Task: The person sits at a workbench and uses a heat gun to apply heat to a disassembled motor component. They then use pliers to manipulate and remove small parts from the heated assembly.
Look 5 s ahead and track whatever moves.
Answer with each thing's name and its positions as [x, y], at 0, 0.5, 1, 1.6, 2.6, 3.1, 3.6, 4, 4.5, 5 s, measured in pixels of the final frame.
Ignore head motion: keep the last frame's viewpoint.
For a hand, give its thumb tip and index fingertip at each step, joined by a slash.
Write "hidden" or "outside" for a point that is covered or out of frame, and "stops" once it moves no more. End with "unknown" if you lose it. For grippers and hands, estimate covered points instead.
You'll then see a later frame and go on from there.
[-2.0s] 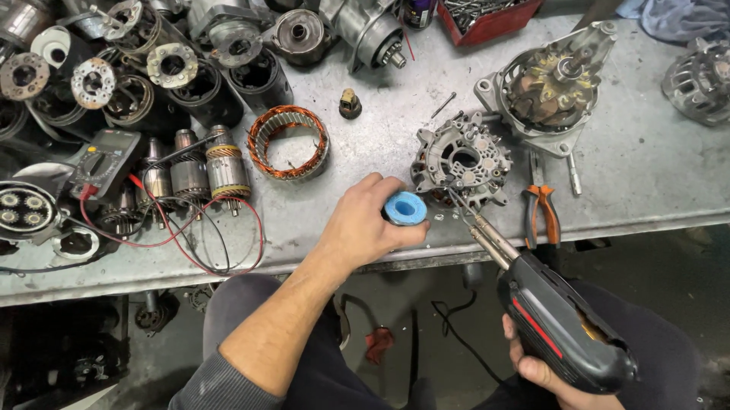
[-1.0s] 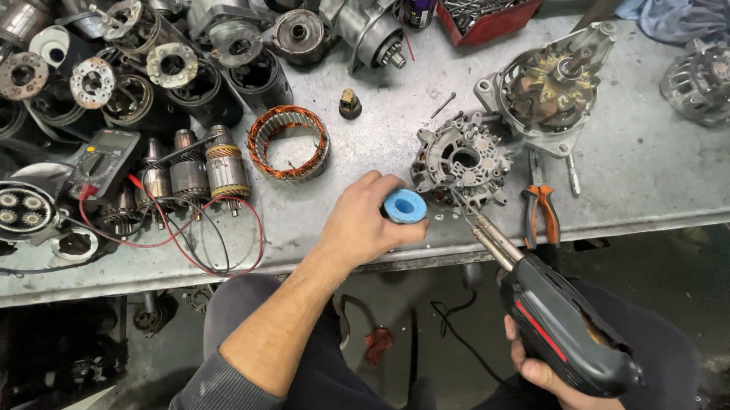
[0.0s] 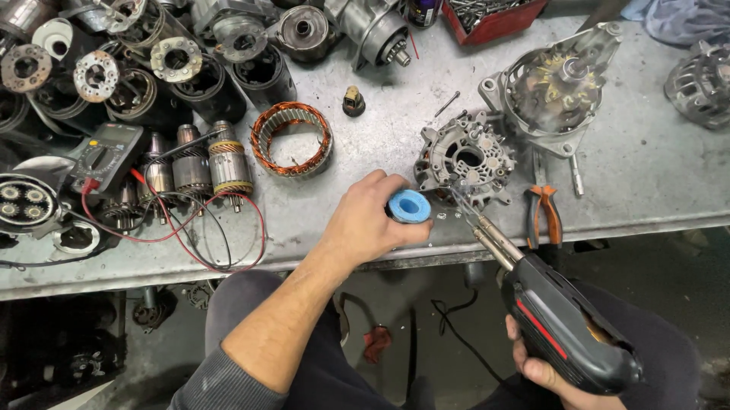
black soldering gun: [565, 319] [568, 323] [589, 319] [570, 318] [571, 322] [571, 319] [571, 315] [588, 314] [568, 314] [566, 311]
blue spool of solder wire: [408, 207] [408, 208] [399, 191] [413, 195] stops
left hand: [428, 227]/[410, 194] [427, 227]/[409, 193] [420, 208]/[400, 191] [425, 219]/[409, 193] [430, 220]/[415, 191] [434, 217]/[417, 190] [430, 213]/[412, 186] [426, 211]/[411, 187] [431, 216]/[413, 191] [434, 217]/[415, 189]
right hand: [522, 362]/[529, 300] [528, 369]/[528, 305] [573, 358]/[524, 293] [676, 274]/[592, 225] outside/[644, 205] unknown

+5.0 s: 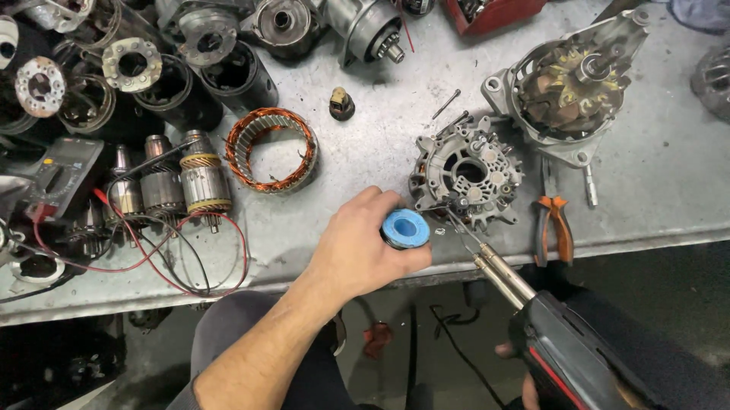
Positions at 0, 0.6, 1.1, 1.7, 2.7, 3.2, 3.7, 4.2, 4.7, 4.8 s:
black soldering gun: [576, 352] [588, 350] [579, 350] [581, 351] [652, 370] [656, 385] outside [712, 179] [722, 191] [722, 191]
blue spool of solder wire: [405, 229] [401, 225] [403, 227] [404, 229] [373, 223] [358, 232] [343, 241] stops
left hand: [427, 252]/[405, 216] [423, 247]/[403, 211] [422, 249]/[404, 214] [421, 249]/[404, 216] [386, 243]/[351, 219] [407, 252]/[367, 209] [445, 260]/[436, 169] [432, 242]/[431, 169] [429, 239]/[431, 176] [431, 242]/[432, 176]
right hand: outside/[621, 131] [727, 138]/[610, 145] [709, 164]/[604, 168] [668, 220]/[582, 215] [666, 298]/[564, 274] outside/[557, 360] [695, 252]/outside [674, 213]/outside [565, 229]/[609, 189] [539, 235]/[588, 191]

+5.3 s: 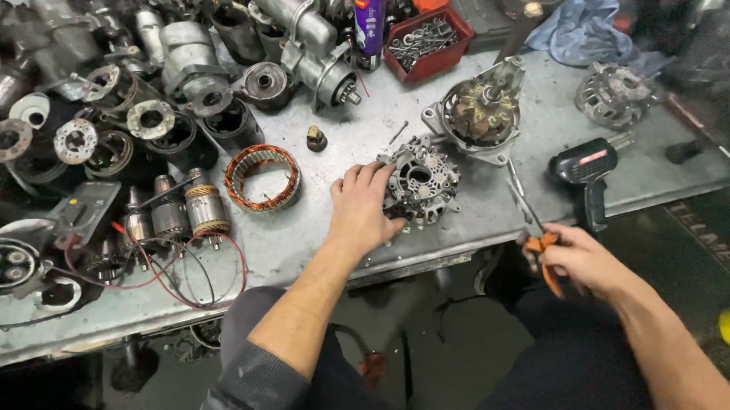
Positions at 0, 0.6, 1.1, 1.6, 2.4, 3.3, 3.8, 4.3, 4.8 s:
orange-handled needle-nose pliers: [541, 241] [476, 251] [477, 243] [482, 230] [479, 235] [477, 238] [476, 240] [479, 252] [478, 248]
right hand: [535, 256]/[522, 245] [479, 263]/[470, 261] [480, 253]/[469, 258] [488, 230]/[476, 241] [479, 257]/[483, 245] [480, 260]/[481, 254] [479, 254]/[473, 258] [472, 264]/[467, 244] [477, 262]/[466, 251]

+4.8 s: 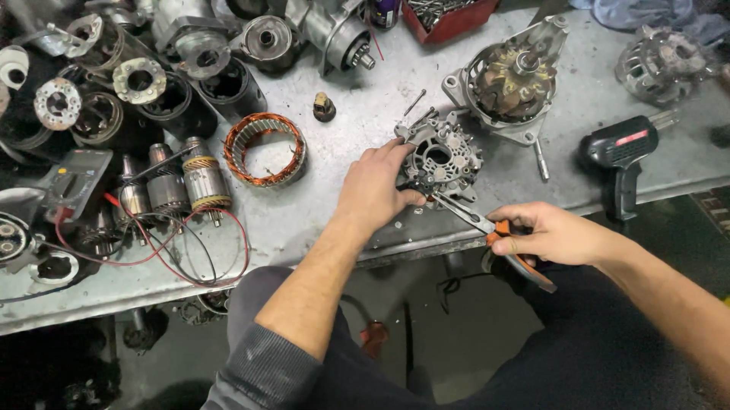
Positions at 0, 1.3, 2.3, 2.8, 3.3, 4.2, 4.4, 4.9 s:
orange-handled needle-nose pliers: [495, 231] [489, 245] [505, 226] [491, 238] [490, 235] [505, 222] stops
left hand: [421, 206]/[409, 146] [422, 209]/[410, 148] [440, 234]/[437, 218] [487, 246]/[488, 250] [487, 232]/[492, 248] [461, 230]/[446, 229] [405, 186]/[394, 182] [415, 216]/[405, 140]
right hand: [497, 249]/[484, 235] [491, 294]/[488, 256] [499, 261]/[500, 248] [474, 279]/[478, 239] [494, 291]/[493, 232] [512, 259]/[500, 216] [513, 254]/[503, 217] [523, 242]/[514, 215]

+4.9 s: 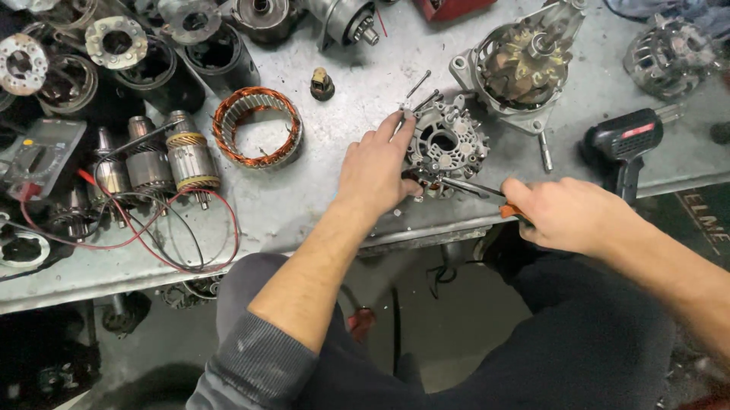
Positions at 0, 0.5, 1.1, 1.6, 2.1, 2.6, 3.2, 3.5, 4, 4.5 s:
blue spool of solder wire: [352, 195] [352, 195] [352, 195] [352, 195] [352, 195] [352, 195] [352, 195] [360, 194] [370, 194] [379, 167]
orange-handled needle-nose pliers: [508, 206] [509, 209] [506, 214] [536, 245] [492, 239] [483, 230] [488, 227] [524, 210] [546, 181] [525, 167]
left hand: [415, 198]/[409, 116] [415, 196]/[410, 115] [416, 195]/[411, 114] [421, 191]/[414, 110] [422, 191]/[413, 110] [422, 190]/[413, 109] [424, 189]/[414, 109] [395, 179]/[390, 109] [375, 212]/[338, 180] [365, 176]/[343, 154]
right hand: [525, 229]/[517, 201] [522, 246]/[491, 218] [512, 254]/[506, 220] [546, 267]/[501, 241] [491, 249]/[470, 249] [492, 239]/[465, 245] [489, 237]/[473, 243] [526, 222]/[508, 215] [547, 200]/[554, 171] [528, 182]/[531, 154]

